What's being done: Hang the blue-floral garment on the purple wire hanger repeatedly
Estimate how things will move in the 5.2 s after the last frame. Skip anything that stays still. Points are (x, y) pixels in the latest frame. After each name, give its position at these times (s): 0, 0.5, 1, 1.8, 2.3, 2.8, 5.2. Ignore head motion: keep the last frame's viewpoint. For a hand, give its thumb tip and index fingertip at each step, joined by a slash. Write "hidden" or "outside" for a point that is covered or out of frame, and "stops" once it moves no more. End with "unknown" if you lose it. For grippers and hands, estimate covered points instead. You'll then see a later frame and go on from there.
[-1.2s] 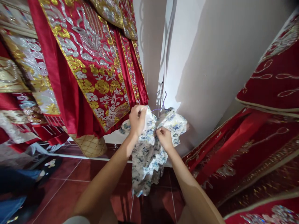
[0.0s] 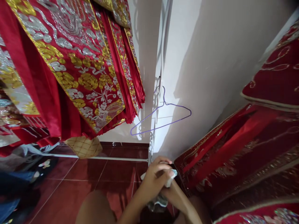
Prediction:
white garment with blue floral print: (160, 190) (163, 186) (145, 160) (144, 149) (157, 150) (158, 144) (149, 156)
purple wire hanger: (163, 114) (163, 114) (163, 114) (158, 114) (160, 113) (160, 112) (151, 121)
right hand: (155, 186)/(153, 175) (180, 166)/(176, 158) (164, 127)/(163, 128) (176, 132)/(188, 124) (192, 127)/(188, 130) (197, 127)/(185, 129) (165, 171)/(166, 166)

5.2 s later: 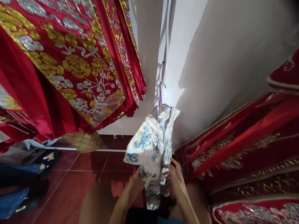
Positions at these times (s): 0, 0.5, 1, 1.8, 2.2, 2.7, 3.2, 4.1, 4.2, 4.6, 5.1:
white garment with blue floral print: (152, 149) (147, 150) (141, 149) (156, 143) (154, 142) (151, 140) (157, 145) (156, 148) (157, 154) (157, 178) (162, 185)
right hand: (169, 164)/(169, 159) (156, 151)/(157, 155) (156, 159)/(159, 168) (165, 149)/(161, 153) (167, 124)/(164, 127) (166, 117)/(163, 122) (166, 119)/(164, 126) (165, 145)/(164, 153) (169, 151)/(169, 159) (168, 150)/(162, 156) (164, 151)/(160, 151)

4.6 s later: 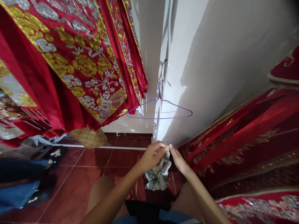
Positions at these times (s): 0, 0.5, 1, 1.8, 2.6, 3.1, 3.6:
white garment with blue floral print: (159, 171) (164, 177) (153, 151) (149, 143) (149, 148) (149, 147) (152, 148)
purple wire hanger: (160, 108) (160, 108) (160, 108) (160, 113) (160, 115) (161, 115) hidden
left hand: (166, 148)/(167, 151) (158, 166)/(162, 167) (132, 139)/(131, 137) (126, 122)/(128, 117) (130, 117)/(131, 109) (125, 120)/(129, 120) unknown
right hand: (169, 145)/(164, 152) (166, 146)/(162, 145) (167, 121)/(162, 117) (164, 126)/(165, 130) (163, 129)/(162, 131) (165, 128)/(166, 129) (168, 127)/(169, 128)

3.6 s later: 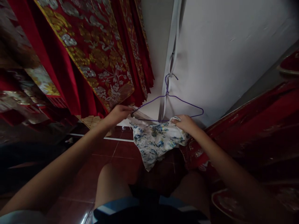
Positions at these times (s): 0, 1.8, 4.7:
white garment with blue floral print: (155, 139) (165, 133) (156, 125)
right hand: (172, 120)/(172, 122) (197, 110)/(191, 114) (162, 141)/(162, 142)

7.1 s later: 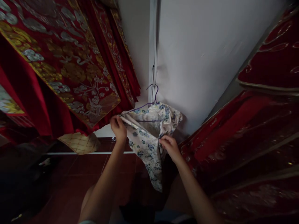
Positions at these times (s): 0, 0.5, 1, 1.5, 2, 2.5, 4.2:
white garment with blue floral print: (150, 140) (155, 144) (157, 159) (155, 172) (148, 156) (138, 145) (155, 144)
right hand: (159, 139)/(162, 144) (165, 145)/(164, 147) unknown

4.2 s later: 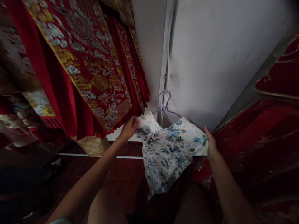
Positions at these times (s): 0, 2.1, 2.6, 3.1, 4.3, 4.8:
white garment with blue floral print: (166, 149) (156, 152) (150, 148) (144, 152) (163, 145) (157, 143)
left hand: (138, 120)/(139, 117) (156, 174)/(154, 172) (143, 168)/(144, 165) (127, 161)/(123, 160) (162, 144)/(163, 139) (148, 115)/(148, 119)
right hand: (199, 125)/(188, 130) (166, 156)/(164, 157) (155, 153)/(156, 157) (160, 158)/(162, 165) (170, 128)/(171, 131) (166, 136)/(167, 140)

